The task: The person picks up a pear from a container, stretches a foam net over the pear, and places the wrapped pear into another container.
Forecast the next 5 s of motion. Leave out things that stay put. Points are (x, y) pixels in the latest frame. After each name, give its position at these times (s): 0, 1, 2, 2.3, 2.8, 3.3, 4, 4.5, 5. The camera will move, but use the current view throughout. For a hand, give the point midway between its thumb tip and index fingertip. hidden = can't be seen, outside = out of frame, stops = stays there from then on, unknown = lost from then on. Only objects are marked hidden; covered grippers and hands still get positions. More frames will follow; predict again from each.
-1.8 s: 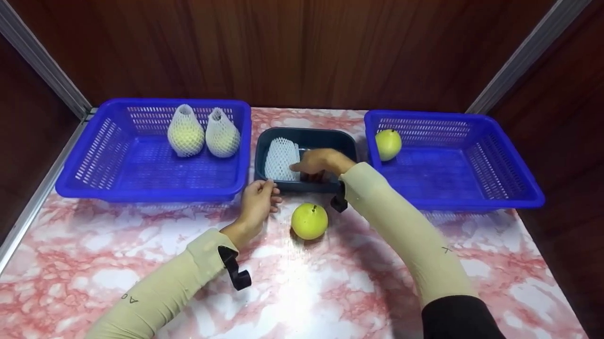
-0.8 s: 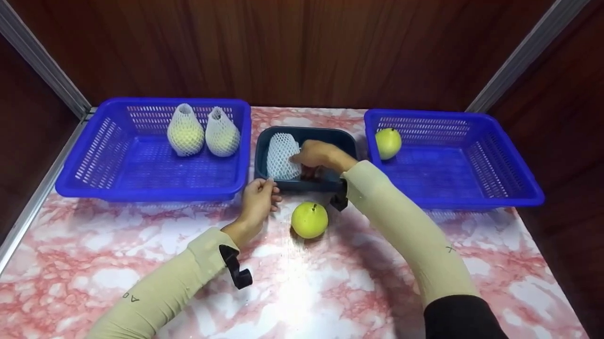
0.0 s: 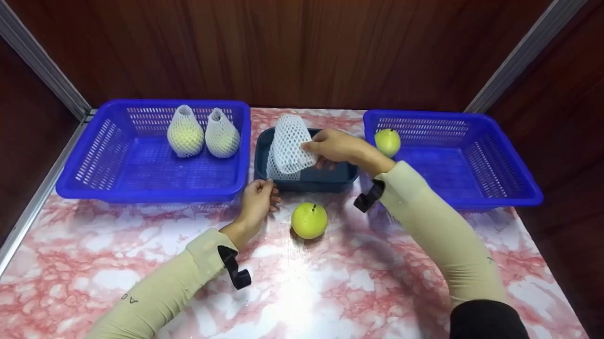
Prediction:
white foam net sleeve: (293, 144) (311, 170) (309, 184) (314, 186) (302, 180) (308, 184) (309, 201) stops
left hand: (278, 181) (277, 138) (298, 152) (301, 153) (297, 156) (294, 168) (298, 201) (303, 208) (309, 211)
right hand: (311, 151) (335, 177) (324, 156) (316, 160) (325, 154) (324, 173) (326, 194) (327, 198) (325, 209)

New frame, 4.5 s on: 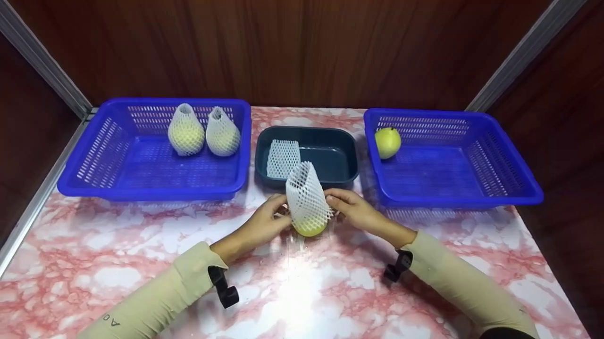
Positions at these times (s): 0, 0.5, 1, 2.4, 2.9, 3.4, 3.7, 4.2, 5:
white foam net sleeve: (308, 197) (306, 198) (309, 207) (309, 216) (309, 216) (309, 217) (309, 203) (311, 195) (318, 188)
yellow pear: (310, 219) (310, 219) (310, 219) (309, 219) (309, 219) (309, 217) (309, 202) (310, 193) (317, 188)
left hand: (303, 206) (309, 210) (309, 215) (308, 220) (310, 214) (310, 213) (308, 198) (310, 185) (306, 183)
right hand: (327, 196) (325, 207) (326, 212) (321, 218) (322, 213) (321, 214) (322, 200) (327, 191) (337, 184)

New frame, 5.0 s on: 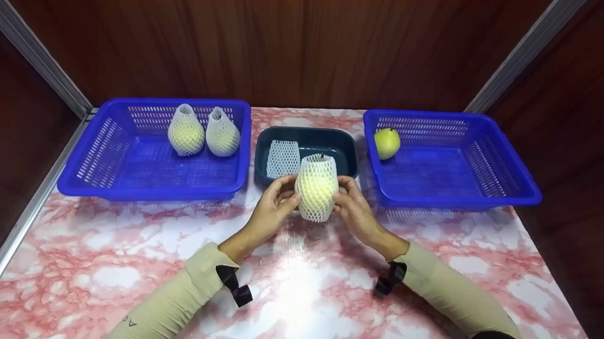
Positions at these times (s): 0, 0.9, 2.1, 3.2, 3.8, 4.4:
white foam net sleeve: (317, 188) (311, 187) (314, 196) (296, 186) (270, 175) (224, 139)
yellow pear: (317, 188) (311, 187) (315, 194) (296, 187) (270, 176) (225, 139)
left hand: (305, 184) (306, 183) (310, 192) (298, 185) (269, 169) (225, 137)
right hand: (337, 185) (328, 181) (326, 190) (322, 171) (310, 163) (270, 179)

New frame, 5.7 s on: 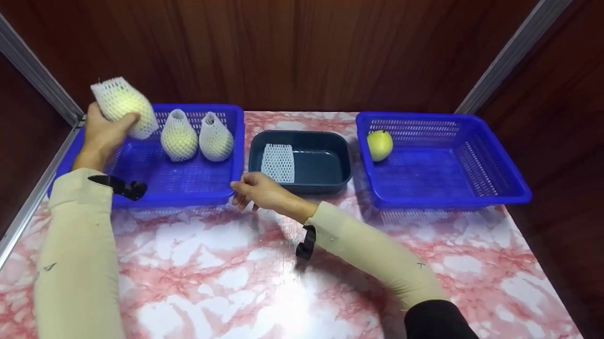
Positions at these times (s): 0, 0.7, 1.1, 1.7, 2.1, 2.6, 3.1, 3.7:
white foam net sleeve: (126, 107) (137, 133) (144, 142) (144, 139) (143, 137) (141, 138) (144, 143) (144, 143)
yellow pear: (127, 108) (139, 136) (145, 144) (144, 140) (144, 138) (142, 139) stops
left hand: (131, 104) (138, 128) (142, 140) (142, 136) (141, 135) (136, 133) (129, 112) (155, 93)
right hand: (239, 187) (238, 187) (239, 187) (239, 187) (239, 187) (239, 187) (240, 186) (280, 154)

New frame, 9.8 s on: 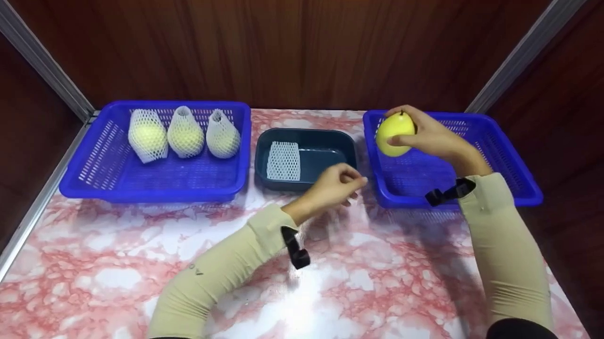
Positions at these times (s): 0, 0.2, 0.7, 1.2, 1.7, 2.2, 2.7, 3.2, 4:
yellow pear: (395, 135) (388, 140) (357, 157) (336, 171) (327, 182) (317, 207) (308, 221) (309, 219) (309, 216)
left hand: (369, 177) (356, 162) (350, 154) (341, 164) (330, 176) (319, 201) (311, 216) (311, 214) (313, 210)
right hand: (390, 126) (382, 129) (356, 143) (347, 156) (341, 174) (328, 200) (317, 217) (316, 214) (318, 211)

